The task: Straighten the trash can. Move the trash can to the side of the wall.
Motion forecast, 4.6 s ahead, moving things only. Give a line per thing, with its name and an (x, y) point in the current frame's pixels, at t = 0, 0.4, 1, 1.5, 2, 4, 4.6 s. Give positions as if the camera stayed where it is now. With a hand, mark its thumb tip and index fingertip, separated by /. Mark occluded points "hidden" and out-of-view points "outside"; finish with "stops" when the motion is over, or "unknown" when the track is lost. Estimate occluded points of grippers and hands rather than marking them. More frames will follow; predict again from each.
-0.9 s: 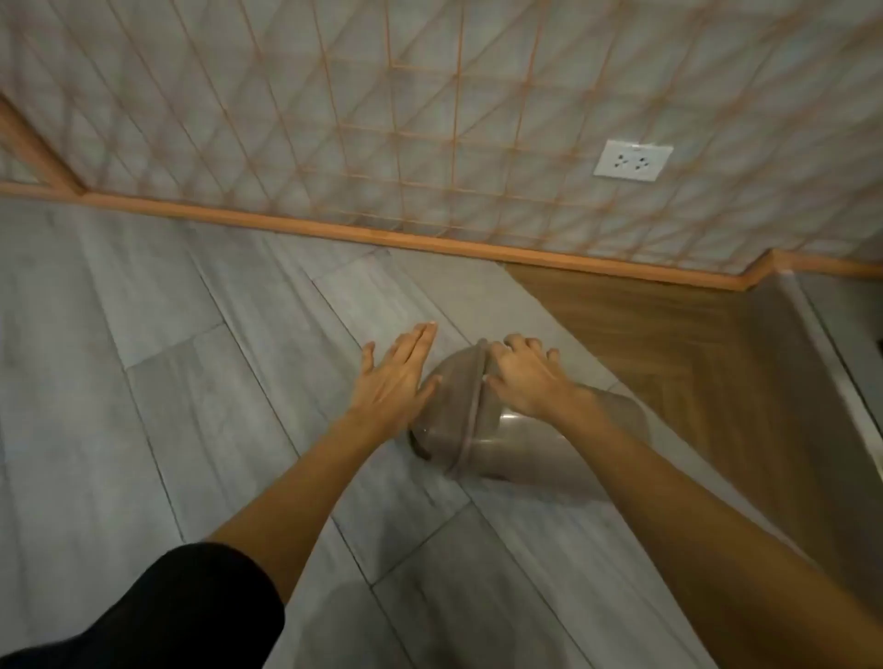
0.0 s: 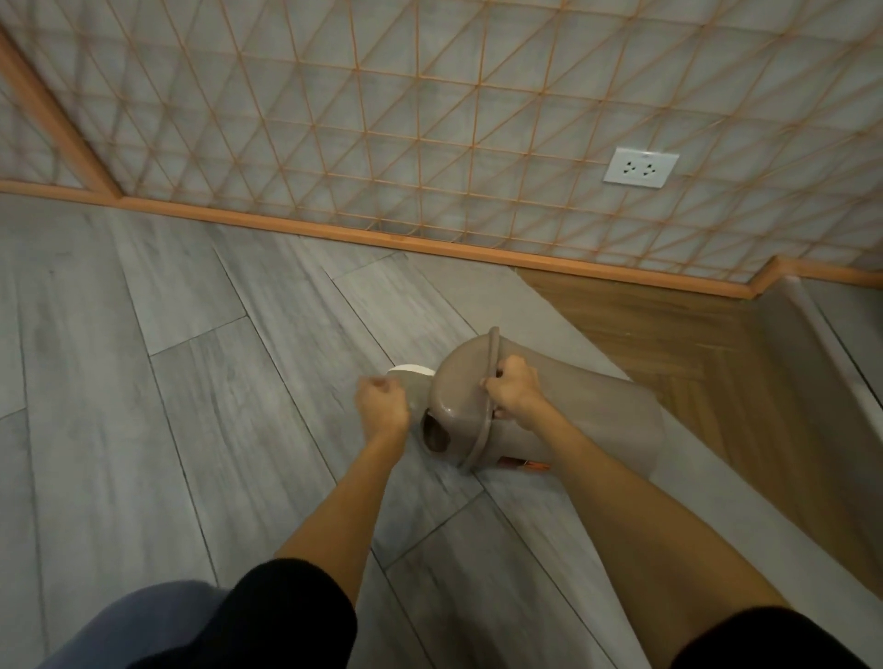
taupe trash can with white swing lid: (531, 411) (530, 420) (552, 381) (580, 373) (591, 373) (543, 243) (542, 238)
left hand: (391, 379)/(383, 383) (445, 430)/(439, 440) (458, 359)/(456, 349) (544, 315)/(529, 303) (540, 361)/(533, 304) (518, 220)/(528, 166) (507, 238)/(524, 170)
right hand: (484, 382)/(493, 376) (488, 375)/(495, 346) (591, 321)/(593, 283) (664, 353)/(661, 319) (677, 373)/(667, 336) (571, 239)/(601, 174) (580, 236)/(598, 171)

